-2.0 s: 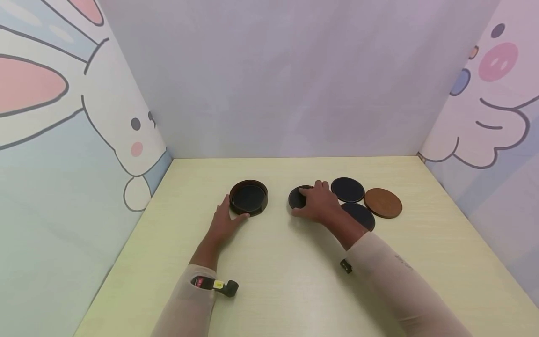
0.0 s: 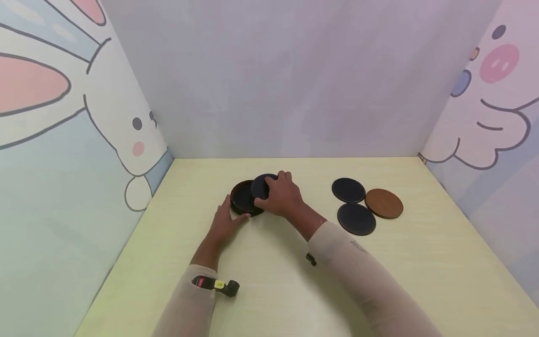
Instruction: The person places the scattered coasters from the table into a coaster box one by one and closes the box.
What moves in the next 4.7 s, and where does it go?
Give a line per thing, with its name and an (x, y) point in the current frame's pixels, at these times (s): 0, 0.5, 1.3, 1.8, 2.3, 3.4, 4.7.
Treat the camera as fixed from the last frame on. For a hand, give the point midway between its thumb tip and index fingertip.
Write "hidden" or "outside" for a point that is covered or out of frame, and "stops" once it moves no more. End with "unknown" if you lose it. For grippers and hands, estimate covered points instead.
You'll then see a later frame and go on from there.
black round coaster: (266, 188) (261, 188) (249, 193) stops
right hand: (261, 190) (257, 190) (244, 195) (242, 195) (248, 193) (291, 176) (331, 182)

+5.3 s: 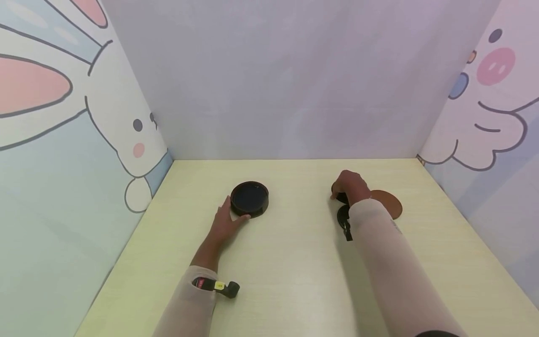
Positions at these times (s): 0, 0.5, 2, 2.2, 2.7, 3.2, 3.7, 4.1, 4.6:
black round coaster: (347, 192) (346, 191) (344, 185) (342, 183) (333, 180) (316, 177) (301, 178) (286, 181) (271, 186)
right hand: (339, 192) (340, 192) (338, 184) (337, 182) (329, 181) (310, 177) (297, 180) (281, 184) (265, 189)

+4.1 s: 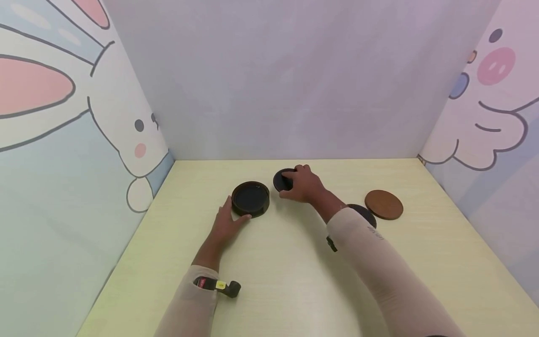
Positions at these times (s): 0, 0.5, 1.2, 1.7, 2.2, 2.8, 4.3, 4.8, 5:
black round coaster: (287, 181) (272, 185) (254, 192) (250, 195) stops
right hand: (282, 184) (266, 189) (250, 194) (245, 197) (242, 198) (251, 190) (329, 207) (345, 223) (346, 223)

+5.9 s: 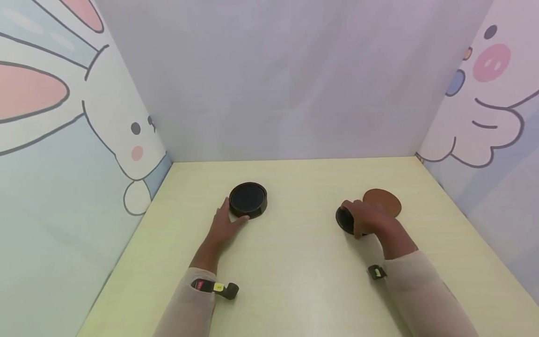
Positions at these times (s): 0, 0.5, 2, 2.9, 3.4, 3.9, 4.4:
black round coaster: (353, 220) (350, 220) (337, 203) (311, 193) (293, 192) (276, 191) (260, 194)
right hand: (353, 226) (347, 225) (335, 207) (308, 197) (288, 196) (270, 195) (254, 196)

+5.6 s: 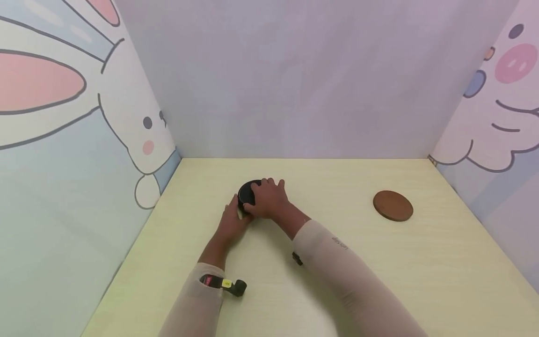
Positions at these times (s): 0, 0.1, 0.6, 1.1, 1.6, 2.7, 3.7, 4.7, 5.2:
brown round coaster: (393, 206) (393, 206) (393, 206) (393, 206) (393, 206) (393, 206) (393, 206) (392, 201) (387, 188)
right hand: (248, 197) (249, 197) (249, 194) (261, 185) (286, 178) (353, 191) (383, 201) (385, 198) (380, 182)

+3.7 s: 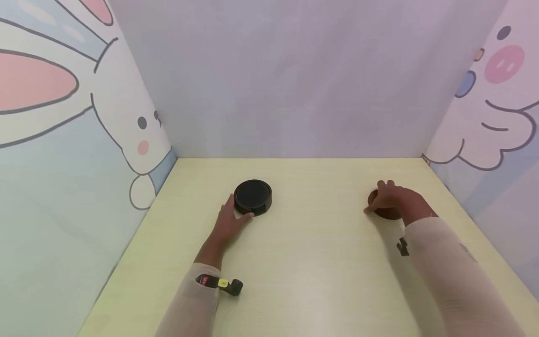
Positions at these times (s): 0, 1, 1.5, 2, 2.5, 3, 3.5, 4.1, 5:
brown round coaster: (387, 204) (386, 199) (381, 187) (360, 178) (337, 175) (310, 180) (280, 185) (261, 188) (251, 194)
right hand: (378, 200) (379, 197) (374, 181) (353, 173) (330, 176) (304, 180) (275, 186) (254, 190) (243, 195)

